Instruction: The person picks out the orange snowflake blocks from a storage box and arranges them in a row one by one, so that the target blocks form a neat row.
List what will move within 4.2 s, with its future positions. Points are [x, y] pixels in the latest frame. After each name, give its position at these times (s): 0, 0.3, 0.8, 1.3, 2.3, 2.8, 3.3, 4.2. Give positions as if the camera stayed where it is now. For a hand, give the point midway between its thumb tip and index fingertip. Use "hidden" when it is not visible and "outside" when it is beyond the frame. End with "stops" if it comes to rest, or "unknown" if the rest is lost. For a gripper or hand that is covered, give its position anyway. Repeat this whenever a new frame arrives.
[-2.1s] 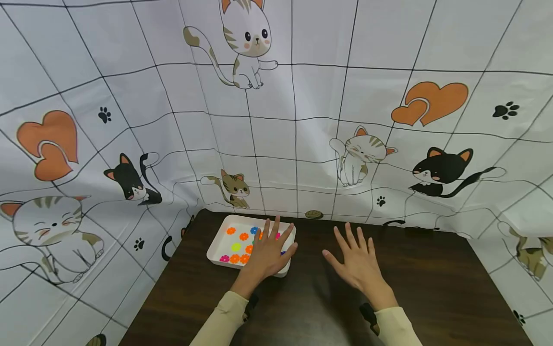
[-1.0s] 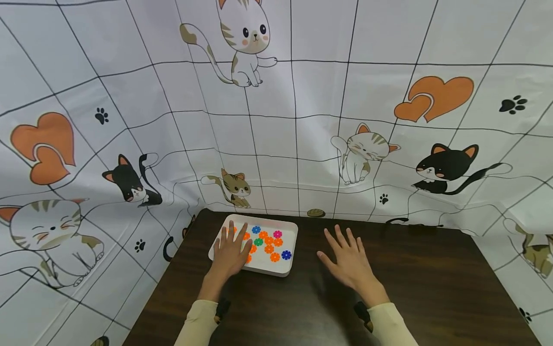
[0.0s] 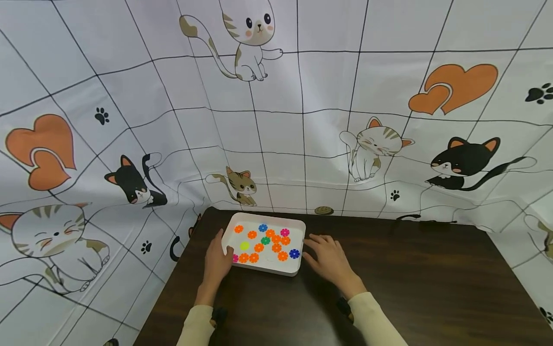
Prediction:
orange snowflake block: [283, 256] [283, 256] [283, 256] [283, 256] [282, 254] [282, 254] [285, 252] [311, 238]
left hand: [224, 237] [225, 237] [232, 240] [236, 243] [230, 244] unknown
right hand: [299, 246] [291, 246] [280, 253] [277, 252] [279, 254] [278, 253] [281, 248] [309, 235]

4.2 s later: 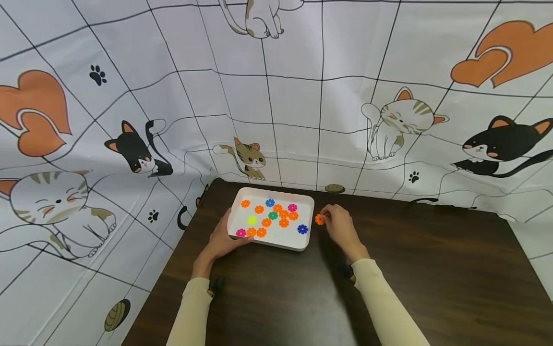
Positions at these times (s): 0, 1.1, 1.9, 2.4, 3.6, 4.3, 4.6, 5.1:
orange snowflake block: [283, 223] [283, 223] [283, 223] [283, 223] [283, 222] [282, 224] [289, 219] [309, 210]
right hand: [318, 215] [318, 219] [307, 212] [283, 221] [278, 224] [280, 219] [287, 216] [308, 208]

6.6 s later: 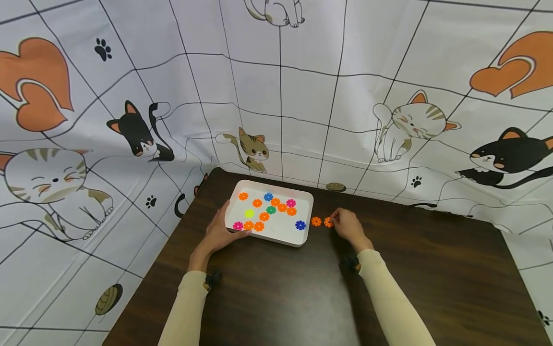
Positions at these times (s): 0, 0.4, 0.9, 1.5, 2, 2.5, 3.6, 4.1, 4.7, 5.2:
orange snowflake block: [291, 211] [291, 211] [291, 211] [291, 211] [291, 211] [291, 212] [291, 213] [290, 216] [300, 211] [327, 208]
right hand: [328, 219] [329, 217] [314, 207] [297, 206] [290, 211] [287, 212] [287, 212] [287, 211] [298, 208] [325, 205]

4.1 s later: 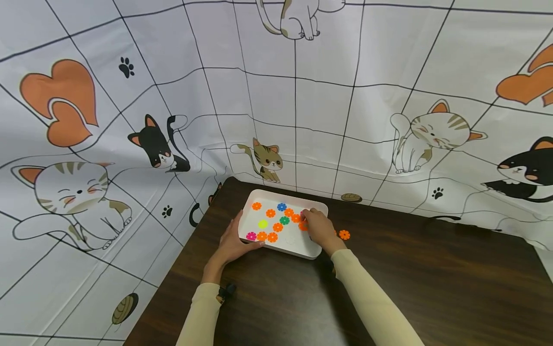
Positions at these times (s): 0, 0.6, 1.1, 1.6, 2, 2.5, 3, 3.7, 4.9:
orange snowflake block: [303, 226] [314, 221] [342, 218] [357, 232] [358, 237] [358, 237] [359, 238] hidden [358, 239]
right hand: [301, 221] [312, 218] [340, 215] [355, 228] [356, 233] [357, 234] [356, 232] [332, 219] [297, 221]

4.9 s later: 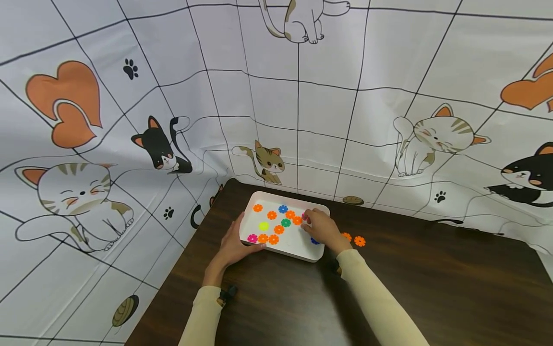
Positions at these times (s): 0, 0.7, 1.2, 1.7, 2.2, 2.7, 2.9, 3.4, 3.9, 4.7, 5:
orange snowflake block: [297, 220] [297, 220] [298, 223] [297, 224] [298, 222] [310, 225] [314, 224] [328, 225] [347, 231] [371, 239] [372, 243]
right hand: [299, 223] [293, 220] [295, 223] [294, 223] [296, 221] [307, 222] [312, 222] [326, 223] [345, 228] [368, 235] [371, 239]

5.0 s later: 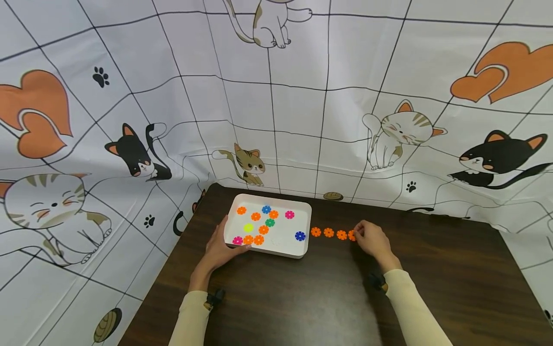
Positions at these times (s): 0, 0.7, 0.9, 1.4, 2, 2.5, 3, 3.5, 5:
right hand: [351, 232] [354, 233] [352, 231] [343, 226] [330, 221] [310, 216] [297, 212] [287, 212] [271, 214]

